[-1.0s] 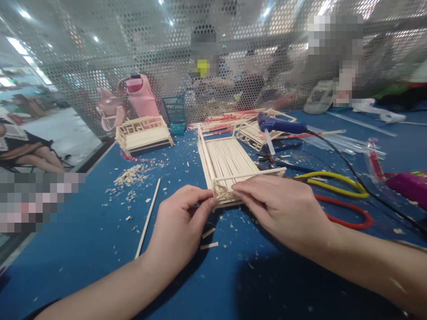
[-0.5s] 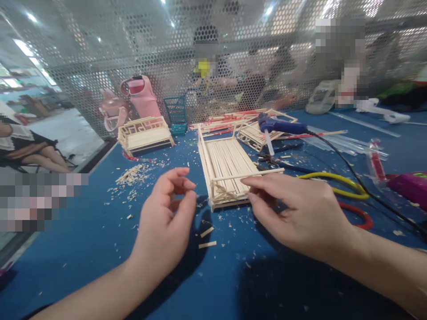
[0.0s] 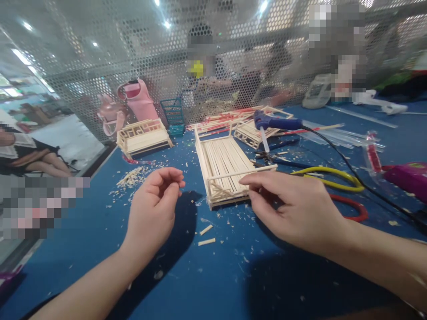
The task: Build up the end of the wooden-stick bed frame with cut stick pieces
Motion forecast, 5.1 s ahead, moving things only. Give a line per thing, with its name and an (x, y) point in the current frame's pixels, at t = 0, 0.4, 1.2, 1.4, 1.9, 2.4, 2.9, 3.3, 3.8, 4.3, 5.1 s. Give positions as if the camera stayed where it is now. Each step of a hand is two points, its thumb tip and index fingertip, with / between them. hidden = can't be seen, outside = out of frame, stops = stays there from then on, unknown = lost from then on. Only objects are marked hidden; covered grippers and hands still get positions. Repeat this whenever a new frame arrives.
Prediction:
scissors with red and yellow handles: (314, 184) (314, 184) (314, 184) (314, 184) (314, 184) (314, 184) (314, 184) (314, 184) (314, 184) (299, 181) (333, 268)
short cut wooden stick piece: (207, 242) (207, 242) (207, 242) (207, 242) (207, 242) (207, 242) (207, 242) (207, 242) (208, 265) (236, 260) (263, 291)
left hand: (179, 183)/(182, 176) (177, 181)/(179, 181) (213, 192)/(215, 189) (212, 191)/(217, 193) (213, 190)/(218, 193) (199, 187)/(202, 177) (187, 180)/(183, 169) (203, 242)/(203, 241) (201, 272)/(206, 272) (236, 271)/(235, 248) (259, 292)/(263, 302)
right hand: (255, 189)/(239, 190) (265, 197)/(246, 203) (233, 188)/(226, 192) (232, 187)/(225, 191) (231, 188)/(225, 193) (246, 191)/(235, 194) (244, 213)/(245, 218) (234, 255)/(248, 254) (275, 254)/(279, 276) (312, 194)/(296, 175) unknown

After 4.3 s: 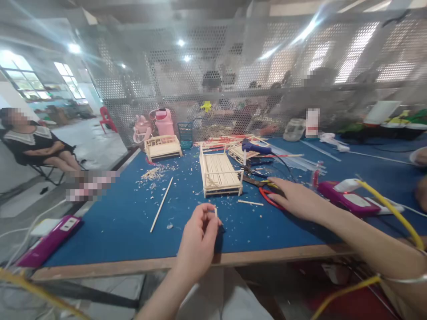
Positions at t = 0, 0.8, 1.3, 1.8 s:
scissors with red and yellow handles: (266, 187) (268, 227) (271, 278) (275, 288)
short cut wooden stick piece: (216, 214) (224, 216) (253, 233) (262, 253)
left hand: (215, 217)/(217, 210) (222, 212)/(225, 225) (248, 233)/(253, 236) (254, 253)/(264, 259)

